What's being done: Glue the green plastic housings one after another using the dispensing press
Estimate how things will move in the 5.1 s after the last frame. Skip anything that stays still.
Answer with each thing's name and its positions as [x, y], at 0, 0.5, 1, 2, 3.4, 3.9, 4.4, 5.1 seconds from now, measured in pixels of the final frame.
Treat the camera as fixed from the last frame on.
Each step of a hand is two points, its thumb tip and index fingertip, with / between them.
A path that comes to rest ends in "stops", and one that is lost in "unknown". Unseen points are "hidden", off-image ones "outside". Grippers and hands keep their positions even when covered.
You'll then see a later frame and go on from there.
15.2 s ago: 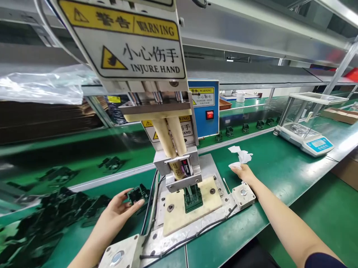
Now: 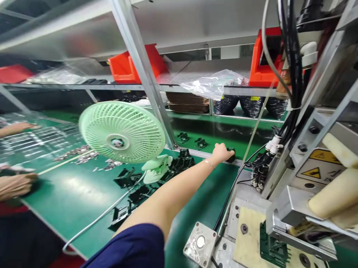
green plastic housing: [230, 155] [213, 188] [221, 193] [222, 191] [224, 195] stops
left hand: [232, 152]/[226, 151] [219, 193]/[209, 185] [228, 207]/[223, 179] [221, 200]/[220, 178] [224, 209]/[224, 185] stops

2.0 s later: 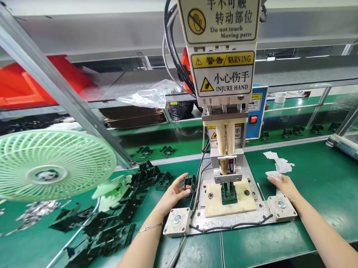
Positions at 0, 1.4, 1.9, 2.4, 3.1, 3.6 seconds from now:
right hand: [267, 176]/[270, 180] [271, 180]/[279, 181] [270, 183]/[280, 183] stops

